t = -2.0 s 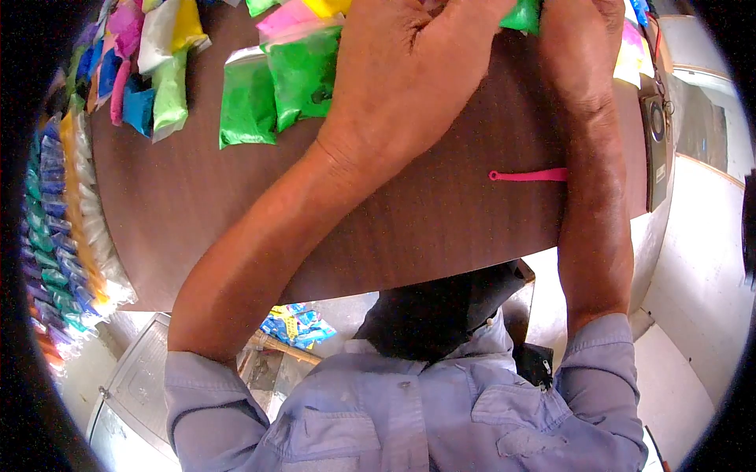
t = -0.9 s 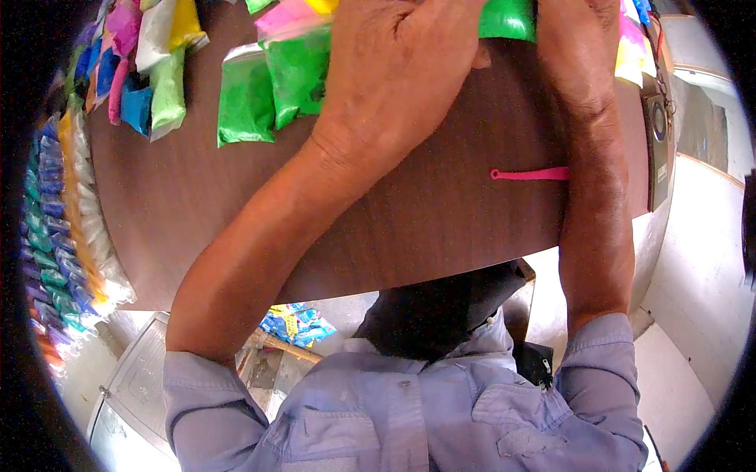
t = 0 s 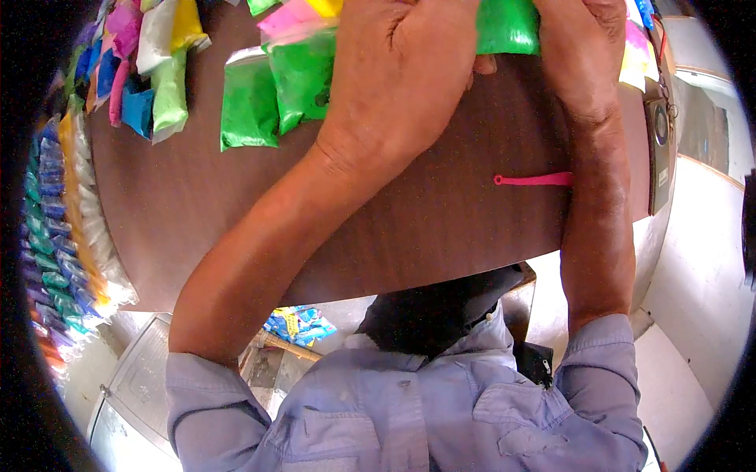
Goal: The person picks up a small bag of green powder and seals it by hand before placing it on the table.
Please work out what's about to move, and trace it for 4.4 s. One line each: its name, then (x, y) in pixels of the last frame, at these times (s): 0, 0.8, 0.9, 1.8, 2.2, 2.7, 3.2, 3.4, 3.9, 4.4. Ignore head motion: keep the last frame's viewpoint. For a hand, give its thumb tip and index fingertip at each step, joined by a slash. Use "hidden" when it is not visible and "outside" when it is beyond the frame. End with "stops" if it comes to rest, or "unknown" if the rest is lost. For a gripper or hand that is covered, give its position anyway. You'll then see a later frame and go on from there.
small bag of green powder: (508, 26) (510, 26) (511, 27) (514, 25) (516, 21) (517, 22) (523, 22) (523, 23) (521, 23) (527, 27)
left hand: outside outside outside outside outside outside outside/(511, 4) outside/(516, 1) outside/(515, 0) outside/(511, 11)

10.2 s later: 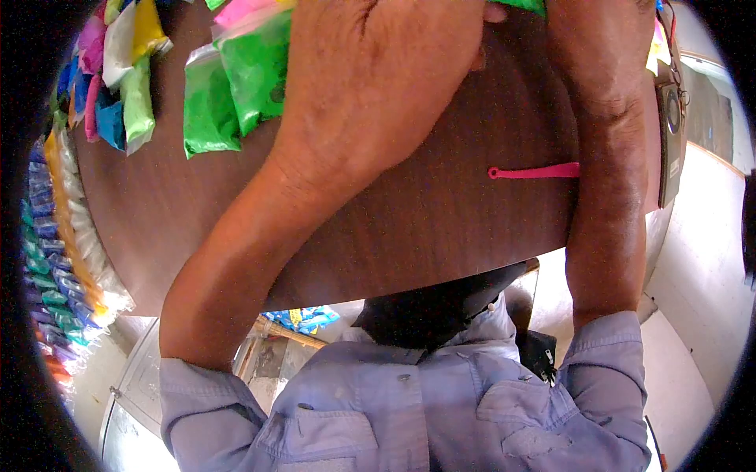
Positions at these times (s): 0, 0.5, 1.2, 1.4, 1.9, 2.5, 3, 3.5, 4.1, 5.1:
small bag of green powder: (521, 5) (523, 5) (526, 10) (525, 12) (529, 20) hidden hidden (492, 36) (491, 29) (501, 32)

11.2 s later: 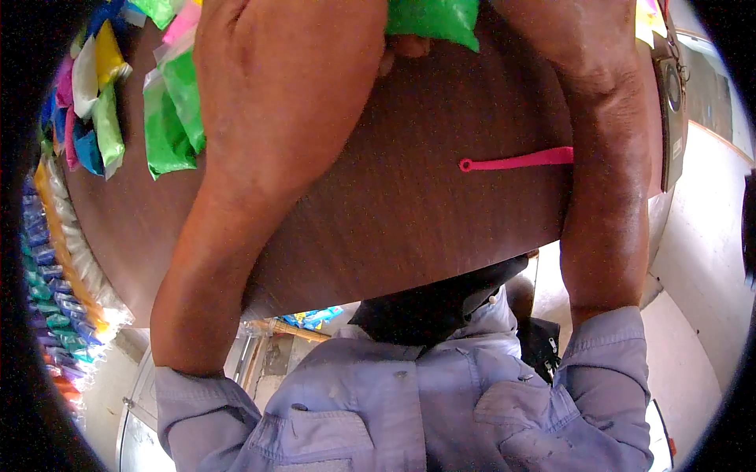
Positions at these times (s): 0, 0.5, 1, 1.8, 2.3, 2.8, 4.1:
small bag of green powder: (433, 19) (428, 22) (467, 26) (489, 10) (481, 16) hidden hidden

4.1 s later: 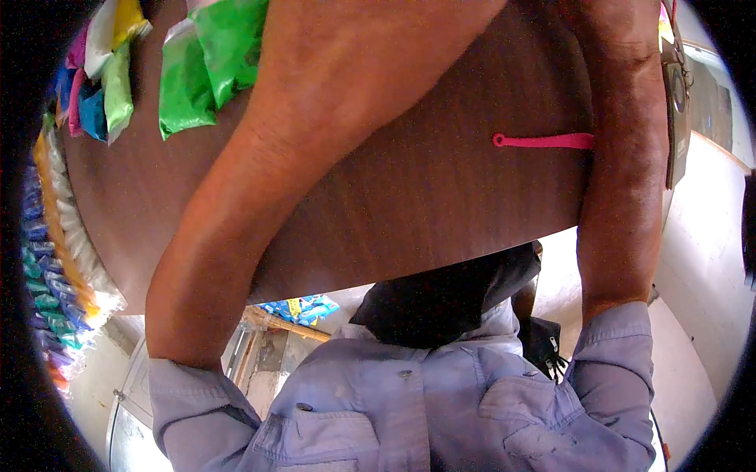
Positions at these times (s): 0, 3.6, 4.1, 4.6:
small bag of green powder: hidden (512, 4) outside (581, 31)

